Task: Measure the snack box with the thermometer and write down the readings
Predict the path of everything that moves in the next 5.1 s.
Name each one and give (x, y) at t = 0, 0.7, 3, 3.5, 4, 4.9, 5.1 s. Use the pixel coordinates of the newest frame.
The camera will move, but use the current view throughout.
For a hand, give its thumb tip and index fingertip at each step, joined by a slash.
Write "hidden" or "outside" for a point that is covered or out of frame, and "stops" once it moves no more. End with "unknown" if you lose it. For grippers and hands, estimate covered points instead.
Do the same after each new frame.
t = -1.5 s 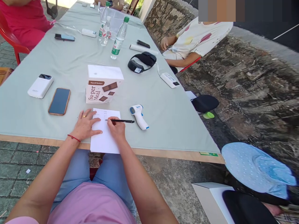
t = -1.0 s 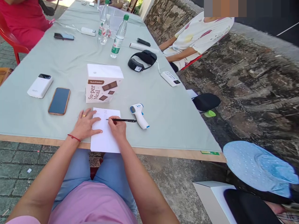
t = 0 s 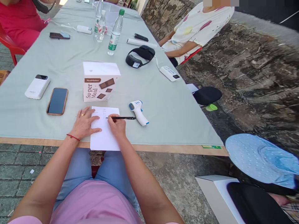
white Super Meal snack box: (100, 83) (100, 83) (100, 83) (100, 83) (98, 83) (96, 85) (93, 81)
white and blue infrared thermometer: (138, 113) (138, 113) (138, 113) (135, 107) (135, 107) (110, 104) (103, 103)

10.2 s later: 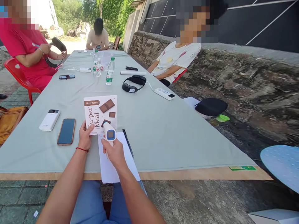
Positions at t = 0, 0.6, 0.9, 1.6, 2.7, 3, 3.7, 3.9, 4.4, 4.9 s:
white and blue infrared thermometer: (109, 134) (108, 135) (105, 139) (112, 148) (139, 132) (141, 132) (144, 137) stops
black pen: (128, 142) (128, 142) (128, 142) (128, 142) (128, 142) (128, 142) (128, 139) (135, 136) (128, 148) (127, 147)
right hand: (102, 139)/(103, 141) (101, 141)/(103, 144) (99, 146)/(99, 149) (103, 159)/(98, 157) (141, 138)/(142, 133) (141, 139)/(143, 133) (131, 144)/(129, 147) (132, 141)/(132, 144) (116, 145)/(115, 144) (115, 146)/(115, 147)

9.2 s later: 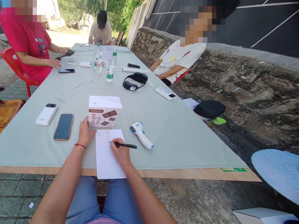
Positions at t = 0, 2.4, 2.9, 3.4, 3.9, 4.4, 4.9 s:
white Super Meal snack box: (105, 112) (104, 112) (99, 110) (93, 108) (97, 110) (102, 112) (103, 111)
white and blue infrared thermometer: (142, 135) (138, 130) (139, 117) (115, 114) (110, 116) (109, 117) (112, 119)
black pen: (123, 144) (123, 131) stops
left hand: (95, 131)/(90, 118) (96, 125)/(91, 111) unknown
right hand: (113, 143)/(112, 144) (135, 137)/(140, 133) (129, 122)/(130, 122) (108, 122)/(106, 126) (102, 127)/(103, 129) (102, 125)/(102, 127) (104, 126)/(103, 126)

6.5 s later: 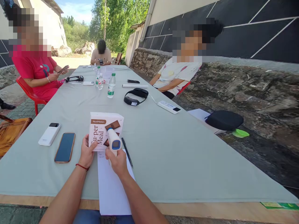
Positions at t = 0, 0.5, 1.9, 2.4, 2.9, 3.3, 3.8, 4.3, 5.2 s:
white Super Meal snack box: (106, 131) (106, 131) (101, 129) (101, 127) (106, 129) stops
white and blue infrared thermometer: (114, 142) (114, 143) (119, 158) (149, 149) (149, 149) (153, 156) stops
black pen: (128, 152) (128, 152) (128, 152) (128, 152) (128, 152) (127, 153) (144, 150) (131, 166) (131, 169)
right hand: (106, 149)/(106, 148) (105, 149)/(106, 149) (111, 167)/(109, 165) (149, 159)/(153, 149) (152, 154)/(154, 150) (131, 159)/(133, 161) (137, 153)/(139, 156) (119, 166)/(118, 166) (118, 166)/(117, 167)

